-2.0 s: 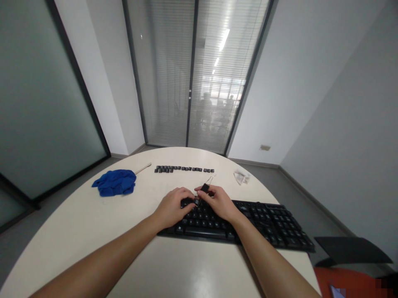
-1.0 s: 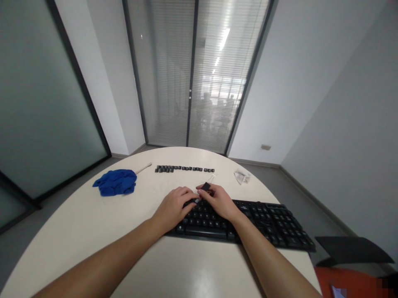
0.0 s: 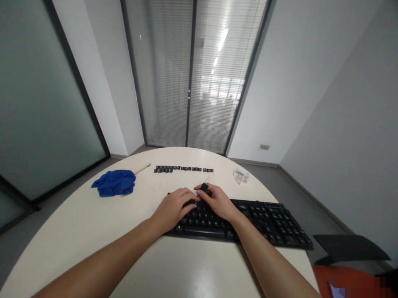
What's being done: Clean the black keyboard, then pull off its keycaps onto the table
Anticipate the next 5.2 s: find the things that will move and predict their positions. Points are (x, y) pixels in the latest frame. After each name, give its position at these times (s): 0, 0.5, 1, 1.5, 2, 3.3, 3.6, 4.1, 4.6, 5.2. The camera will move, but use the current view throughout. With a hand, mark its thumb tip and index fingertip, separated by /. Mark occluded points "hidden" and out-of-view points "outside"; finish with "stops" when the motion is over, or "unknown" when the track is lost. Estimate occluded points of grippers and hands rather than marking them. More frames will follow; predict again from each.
black keycap: (189, 197) (187, 195) (179, 185) (176, 177) (175, 171) stops
left hand: (195, 205)/(199, 202) (188, 196)/(189, 193) (179, 186)/(179, 185) (177, 178)/(178, 179) (175, 172)/(177, 172) (194, 201)/(195, 195) (186, 199)/(188, 195) (188, 206)/(188, 200) (185, 203)/(188, 200) (185, 203)/(189, 199)
right hand: (198, 191)/(194, 189) (203, 184)/(198, 187) (202, 187)/(200, 184) (202, 187)/(199, 185) (202, 187)/(199, 186) (206, 182)/(202, 187) (204, 185)/(203, 182) (207, 184)/(208, 176) (203, 185)/(205, 181) (202, 184)/(201, 181)

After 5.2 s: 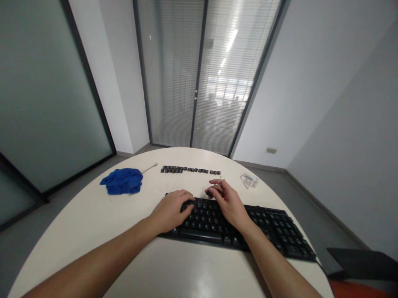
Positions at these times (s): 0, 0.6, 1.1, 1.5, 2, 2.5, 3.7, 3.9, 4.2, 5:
black wire keycap puller: (210, 192) (207, 193) (208, 192) (209, 192) (207, 193) (202, 198) (205, 196) stops
right hand: (211, 188)/(210, 184) (206, 192)/(206, 189) (207, 191)/(207, 188) (209, 187)/(208, 185) (206, 191)/(204, 187) (201, 198)/(198, 196) (205, 194)/(204, 194) (207, 191)/(207, 192) (207, 190)/(207, 191) (208, 189)/(211, 192)

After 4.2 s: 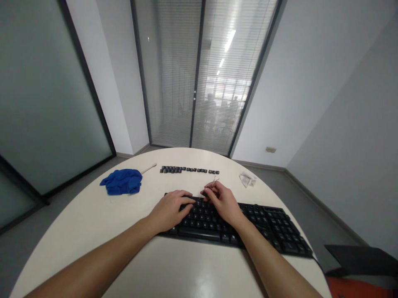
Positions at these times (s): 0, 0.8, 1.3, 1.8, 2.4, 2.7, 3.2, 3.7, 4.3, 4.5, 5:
black keycap: hidden hidden hidden (197, 203) (195, 204) (189, 199) (183, 186) (187, 176) (185, 173) stops
left hand: (192, 205)/(196, 203) (193, 207)/(199, 203) (193, 208)/(199, 204) (193, 207)/(199, 206) (193, 205)/(196, 205) (188, 201)/(191, 199) (183, 186)/(184, 184) (187, 178)/(189, 179) (186, 172)/(187, 173) (185, 173)/(186, 172) (192, 191)/(192, 186)

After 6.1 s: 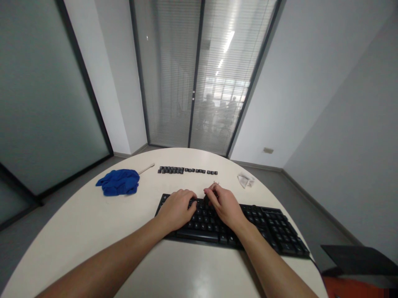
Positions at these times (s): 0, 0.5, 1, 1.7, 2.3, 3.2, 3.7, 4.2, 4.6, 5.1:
left hand: (195, 202)/(197, 201) (196, 202)/(197, 201) (199, 207)/(201, 204) (200, 207)/(203, 206) stops

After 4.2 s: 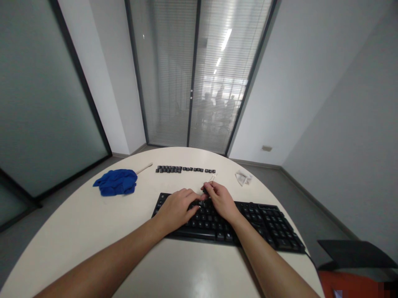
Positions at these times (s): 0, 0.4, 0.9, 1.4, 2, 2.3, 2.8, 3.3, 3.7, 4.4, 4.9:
black keyboard: (226, 223) (226, 223) (226, 223) (226, 223) (225, 223) (219, 222) (215, 224) stops
black keycap: (200, 203) (199, 203) (199, 203) (198, 202) (192, 199) (186, 197) (185, 195) (182, 192) (182, 188) (185, 174) (184, 171)
left hand: (198, 207)/(202, 201) (197, 207)/(201, 202) (198, 207)/(202, 202) (198, 205)/(200, 202) (192, 201)/(193, 198) (186, 199)/(186, 196) (185, 198)/(187, 195) (180, 194)/(181, 191) (179, 190)/(180, 188) (184, 175)/(186, 175) (184, 172)/(185, 171)

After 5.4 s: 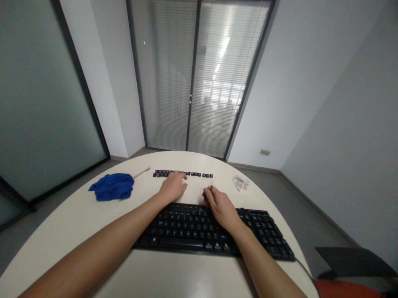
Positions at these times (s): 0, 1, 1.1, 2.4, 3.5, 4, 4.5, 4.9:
left hand: (185, 184)/(186, 179) (186, 210)/(195, 207) (185, 210)/(194, 206) (185, 208)/(190, 206) (194, 214)/(194, 209) (195, 214)/(196, 207) (195, 214)/(199, 208) (195, 212)/(196, 211)
right hand: (206, 190)/(204, 199) (198, 193)/(198, 203) (197, 194)/(198, 204) (195, 197)/(194, 205) (198, 193)/(198, 204) (199, 191)/(196, 198) (199, 192)/(198, 202) (198, 193)/(200, 202)

